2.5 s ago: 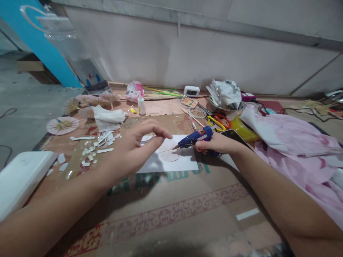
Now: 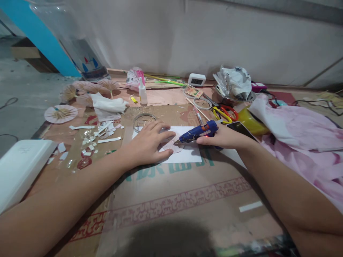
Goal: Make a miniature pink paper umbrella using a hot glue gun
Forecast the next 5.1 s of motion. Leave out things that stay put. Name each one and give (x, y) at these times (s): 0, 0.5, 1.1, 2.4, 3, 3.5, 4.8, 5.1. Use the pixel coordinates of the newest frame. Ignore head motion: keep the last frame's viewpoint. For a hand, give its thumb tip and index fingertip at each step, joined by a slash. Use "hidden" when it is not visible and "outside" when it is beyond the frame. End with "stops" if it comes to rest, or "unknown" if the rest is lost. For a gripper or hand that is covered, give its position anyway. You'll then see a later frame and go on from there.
right hand: (194, 142)/(195, 141) (193, 144)/(193, 141) (193, 145)/(189, 139) (194, 146)/(191, 141) (194, 147)/(191, 142) (194, 147)/(190, 142) (196, 150)/(191, 144) (196, 151)/(192, 146)

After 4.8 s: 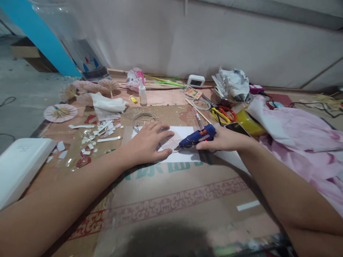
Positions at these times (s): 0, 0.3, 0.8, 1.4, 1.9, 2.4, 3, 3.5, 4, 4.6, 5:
blue hot glue gun: (199, 136) (199, 137) (199, 137) (199, 136) (199, 136) (199, 137) (215, 118) (196, 100) (188, 104) (180, 108) (180, 108)
left hand: (171, 150)/(173, 135) (172, 150)/(174, 135) (172, 151)/(173, 135) (171, 150)/(174, 135) (171, 151)/(174, 135) (171, 151)/(174, 135) (171, 150)/(172, 132) (160, 128)/(159, 125) (142, 123)/(141, 127) (148, 121)/(146, 125) (168, 136)/(166, 139)
right hand: (194, 149)/(190, 144) (194, 150)/(191, 146) (194, 150)/(192, 147) (195, 149)/(190, 145) (194, 148)/(189, 143) (195, 150)/(191, 145) (206, 127)/(208, 129) (190, 91)/(194, 101) unknown

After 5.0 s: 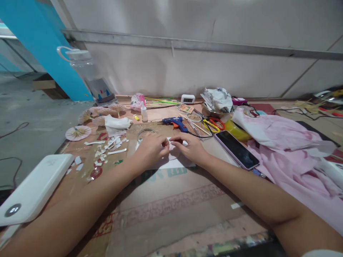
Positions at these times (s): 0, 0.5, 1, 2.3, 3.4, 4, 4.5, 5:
thin bamboo rib: (170, 142) (173, 142) (172, 149) (172, 153) (172, 156) (172, 155) hidden hidden
left hand: (166, 146)/(165, 149) (169, 150)/(170, 142) (168, 158)/(171, 146) stops
right hand: (171, 143)/(169, 144) (174, 140)/(174, 142) (173, 145)/(174, 148) (172, 148)/(173, 152) (171, 151)/(171, 154) (173, 146)/(172, 150) (174, 149)/(173, 157) (173, 150)/(173, 158)

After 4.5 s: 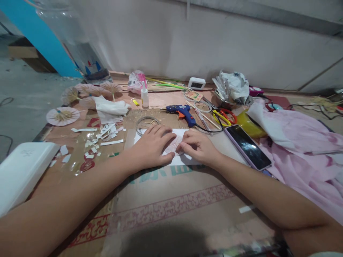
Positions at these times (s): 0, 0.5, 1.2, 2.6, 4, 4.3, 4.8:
left hand: (173, 153)/(176, 138) (173, 153)/(175, 138) (173, 153)/(176, 139) (171, 146)/(167, 146) (172, 140)/(166, 141) (171, 151)/(176, 140) (174, 149)/(167, 142)
right hand: (180, 144)/(178, 152) (178, 144)/(177, 153) (178, 145)/(177, 153) (188, 128)/(185, 121) (190, 130)/(186, 121) (190, 129)/(186, 119) (190, 129)/(188, 117)

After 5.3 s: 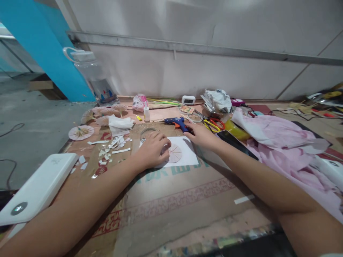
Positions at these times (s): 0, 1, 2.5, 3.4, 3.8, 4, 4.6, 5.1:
blue hot glue gun: (177, 123) (191, 120) (195, 139) (192, 141) stops
left hand: (167, 151)/(169, 147) (165, 147)/(167, 141) (170, 149)/(172, 134) (172, 154)/(173, 143) stops
right hand: (184, 132)/(183, 126) (187, 132)/(192, 130) (191, 146)/(197, 149) (188, 149)/(187, 147) stops

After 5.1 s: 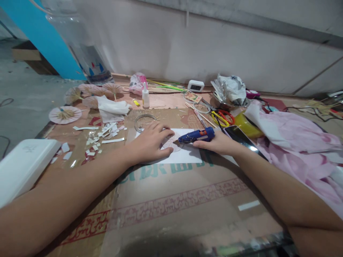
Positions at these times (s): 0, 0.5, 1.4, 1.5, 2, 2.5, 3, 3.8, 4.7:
blue hot glue gun: (197, 136) (198, 136) (198, 137) (198, 137) (198, 137) (199, 138) (199, 139) (200, 140) (199, 108)
right hand: (191, 145)/(188, 141) (192, 146)/(188, 142) (193, 147)/(188, 142) (193, 148)/(188, 142) (194, 149)/(190, 144) (195, 150)/(189, 144) (195, 151)/(188, 145) (197, 153)/(190, 146) (199, 96)/(201, 109)

